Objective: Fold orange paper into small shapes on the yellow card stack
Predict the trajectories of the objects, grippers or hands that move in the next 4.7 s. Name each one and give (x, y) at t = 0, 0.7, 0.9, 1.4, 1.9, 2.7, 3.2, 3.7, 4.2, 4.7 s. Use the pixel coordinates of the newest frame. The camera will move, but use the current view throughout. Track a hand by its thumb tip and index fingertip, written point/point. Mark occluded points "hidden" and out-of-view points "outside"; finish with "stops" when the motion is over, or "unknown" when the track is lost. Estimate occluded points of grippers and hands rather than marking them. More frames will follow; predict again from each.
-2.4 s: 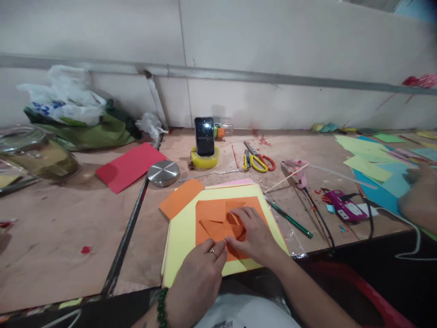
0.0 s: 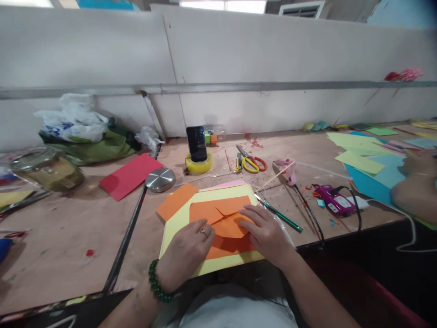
folded orange origami paper: (225, 228) (216, 232) stops
left hand: (205, 234)/(212, 233) (202, 261)/(220, 251) (202, 261)/(220, 252) (203, 262)/(218, 255) (202, 263)/(218, 256) (202, 263)/(220, 255) (207, 264)/(223, 259) (206, 265)/(222, 261) (225, 264)/(231, 243) (223, 267)/(228, 247)
right hand: (251, 225)/(235, 226) (230, 234)/(231, 239) (226, 230)/(229, 235) (224, 230)/(229, 231) (223, 229)/(229, 231) (222, 228)/(228, 230) (231, 231)/(229, 209) (240, 223)/(235, 208) (244, 233)/(231, 233) (245, 236)/(233, 235)

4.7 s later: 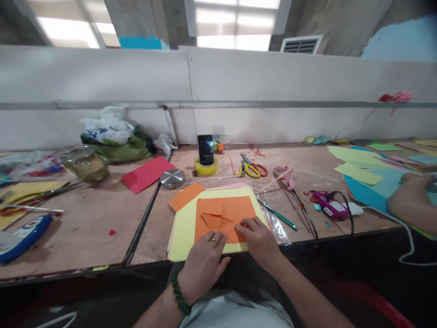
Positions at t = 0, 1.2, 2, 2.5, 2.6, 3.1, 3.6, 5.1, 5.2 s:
folded orange origami paper: (220, 223) (222, 222) (222, 225) (225, 223) (226, 225) (225, 215) (208, 172) (208, 187) (208, 188)
left hand: (223, 254)/(229, 237) (218, 254)/(225, 242) (217, 254)/(223, 246) (218, 241)/(223, 229) (214, 238)/(222, 231) (212, 216)/(222, 209) (205, 180)/(209, 180) (207, 188)/(210, 191) (208, 189)/(210, 191)
right hand: (244, 230)/(234, 229) (232, 230)/(239, 222) (251, 232)/(239, 219) (249, 237)/(228, 225) (248, 238)/(229, 222) (238, 220)/(230, 215) (212, 182)/(208, 174) (210, 186)/(211, 190) (210, 187)/(210, 191)

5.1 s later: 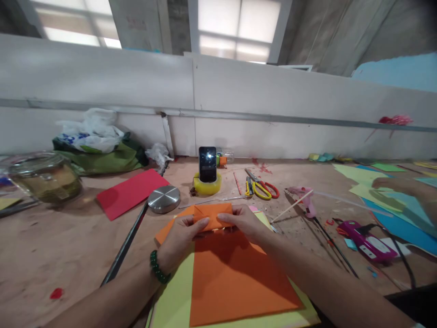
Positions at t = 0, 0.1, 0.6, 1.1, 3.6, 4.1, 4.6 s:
folded orange origami paper: (213, 216) (213, 218) (213, 218) (214, 220) hidden hidden (185, 222)

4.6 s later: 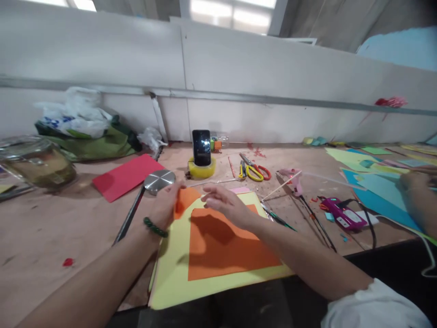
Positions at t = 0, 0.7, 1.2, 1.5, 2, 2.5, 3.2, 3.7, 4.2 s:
folded orange origami paper: (180, 201) (209, 198) stops
left hand: (185, 176)/(186, 187) (210, 201)/(207, 203) (207, 199)/(207, 200) (207, 201)/(207, 201) (206, 199)/(208, 201) (207, 199)/(207, 201) (206, 201)/(205, 202) stops
right hand: (202, 200)/(200, 190) (215, 200)/(216, 184) (213, 201)/(216, 184) (212, 202)/(215, 192) (212, 202)/(214, 194) stops

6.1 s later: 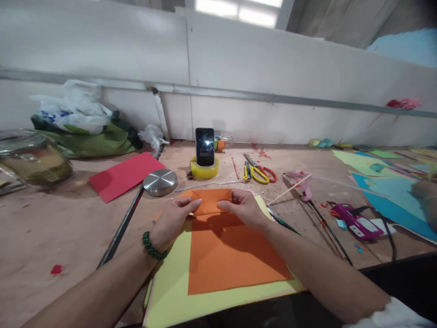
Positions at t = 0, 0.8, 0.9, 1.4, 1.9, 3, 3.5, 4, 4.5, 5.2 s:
left hand: (207, 200)/(199, 209) (207, 202)/(204, 205) (207, 203)/(203, 206) (208, 204)/(206, 202) (208, 203)/(207, 201) (206, 204)/(198, 205) (203, 204)/(200, 199) (202, 200)/(198, 206) (203, 197)/(201, 204) (206, 202)/(203, 203)
right hand: (217, 204)/(216, 199) (218, 203)/(215, 201) (217, 203)/(216, 200) (218, 204)/(215, 197) (218, 202)/(216, 199) (218, 202)/(214, 198) (222, 204)/(219, 199) (228, 208)/(217, 207) (219, 203)/(215, 189) (219, 202)/(218, 190)

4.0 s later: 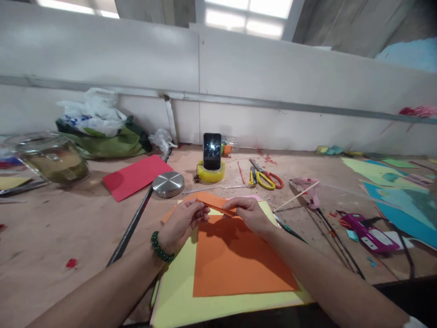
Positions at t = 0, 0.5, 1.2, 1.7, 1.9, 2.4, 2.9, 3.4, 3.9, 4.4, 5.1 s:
right hand: (234, 212)/(223, 210) (225, 207)/(222, 192) (225, 206)/(225, 193) (225, 206)/(225, 193) (226, 205)/(225, 194) (226, 205)/(225, 199) (226, 206)/(221, 200) (234, 211)/(223, 208) (233, 207)/(223, 205) (234, 216)/(218, 214) (229, 219)/(216, 222)

